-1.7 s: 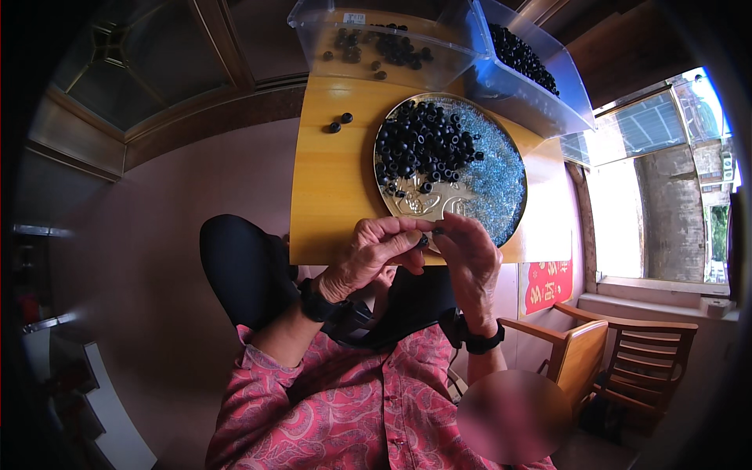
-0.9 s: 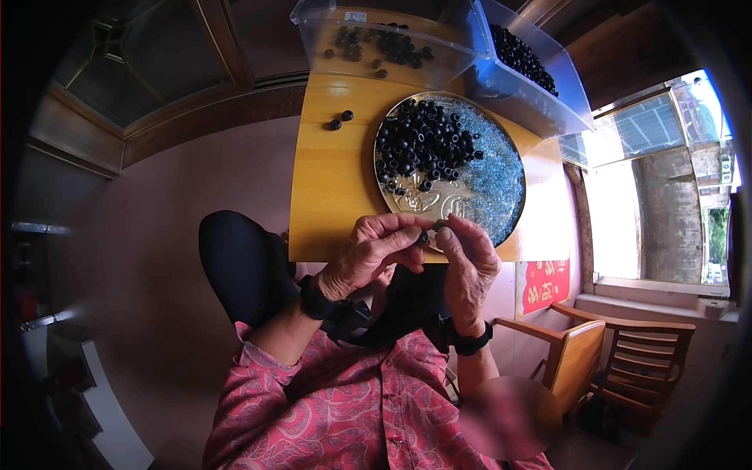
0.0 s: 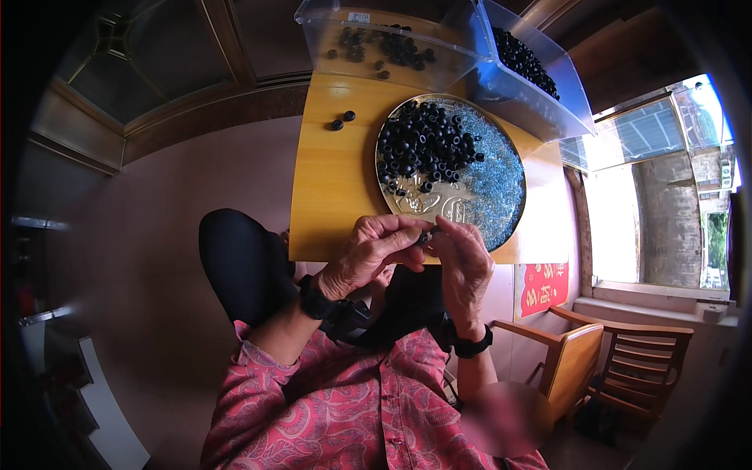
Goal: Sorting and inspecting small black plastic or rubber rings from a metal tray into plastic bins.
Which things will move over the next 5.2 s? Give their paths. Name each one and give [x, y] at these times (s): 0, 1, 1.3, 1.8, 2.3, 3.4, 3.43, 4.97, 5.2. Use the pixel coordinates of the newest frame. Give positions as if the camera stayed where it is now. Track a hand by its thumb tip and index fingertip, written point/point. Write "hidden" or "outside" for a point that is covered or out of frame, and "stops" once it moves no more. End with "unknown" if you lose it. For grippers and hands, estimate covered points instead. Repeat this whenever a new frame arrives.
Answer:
right hand: [441, 238]/[440, 221] [432, 244]/[436, 229] [430, 243]/[435, 228] [432, 244]/[436, 229] [433, 244]/[434, 232] [433, 248]/[438, 235] stops

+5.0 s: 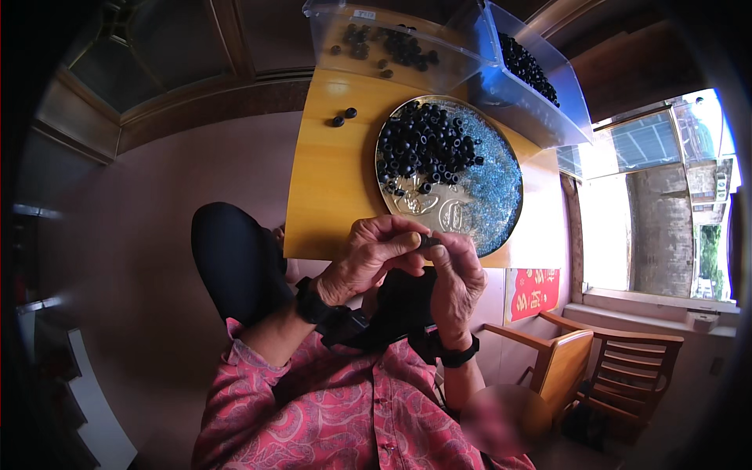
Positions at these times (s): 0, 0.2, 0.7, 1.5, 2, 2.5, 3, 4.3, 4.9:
black plastic ring: [425, 241] [426, 242] [426, 245] [426, 244] [425, 244] [428, 248] [426, 248] [416, 246] [411, 236]
left hand: [413, 236]/[424, 229] [413, 237]/[426, 231] [415, 239]/[427, 231] [413, 239]/[424, 231] [415, 239]/[420, 234] [417, 244]/[422, 239] [420, 244]/[425, 241] [410, 241]/[426, 239] [396, 228]/[414, 219]
right hand: [431, 250]/[433, 239] [434, 250]/[436, 238] [433, 251]/[435, 240] [429, 252]/[435, 240] [429, 253]/[434, 241] [429, 257]/[434, 245] [427, 256]/[432, 243] [380, 264]/[411, 224] [398, 257]/[423, 217]

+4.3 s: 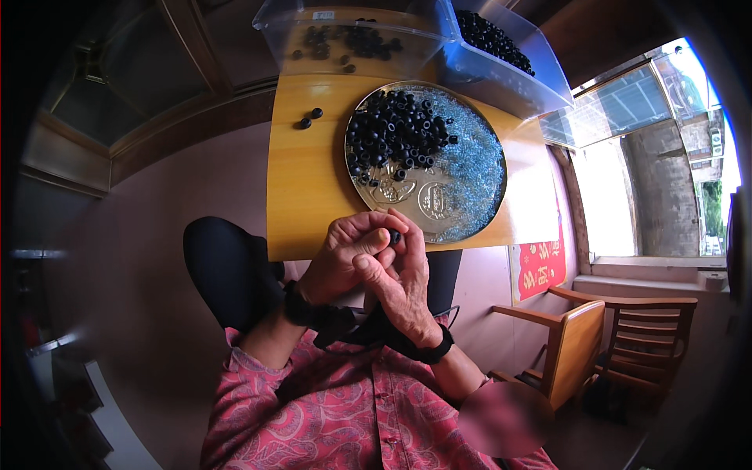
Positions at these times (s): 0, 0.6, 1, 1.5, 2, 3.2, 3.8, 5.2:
black plastic ring: [394, 236] [387, 226] [393, 228] [390, 224] [387, 220] hidden hidden hidden
left hand: [385, 232]/[403, 228] [369, 220]/[388, 209] [375, 220]/[388, 208] [383, 225]/[400, 213] [374, 222]/[394, 206] [373, 124]/[370, 125] [377, 190]/[373, 186] [411, 224]/[403, 225]
right hand: [359, 259]/[390, 215] [376, 249]/[398, 206] [391, 243]/[399, 216] [351, 249]/[393, 205] [351, 242]/[383, 199] [417, 244]/[424, 231] [400, 252]/[405, 239] [416, 240]/[421, 232]

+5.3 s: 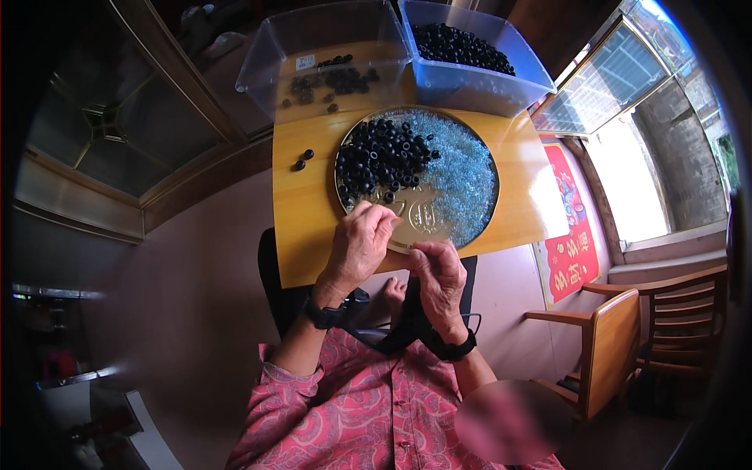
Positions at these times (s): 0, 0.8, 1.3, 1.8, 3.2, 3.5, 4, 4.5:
black plastic ring: [389, 196] [392, 191] [387, 243] [393, 255] [367, 264] [363, 260] [374, 257] [395, 259]
left hand: [392, 219]/[391, 214] [395, 202]/[390, 191] [377, 242]/[388, 231] [385, 254]/[394, 246] [355, 256]/[372, 253] [347, 254]/[366, 247] [358, 251]/[377, 247] [380, 251]/[398, 249]
right hand: [415, 253]/[418, 247] [428, 253]/[425, 244] [416, 259]/[418, 251] [406, 265]/[410, 256] [396, 244]/[390, 231] [394, 241]/[385, 226] [400, 253]/[396, 239] [411, 264]/[411, 254]

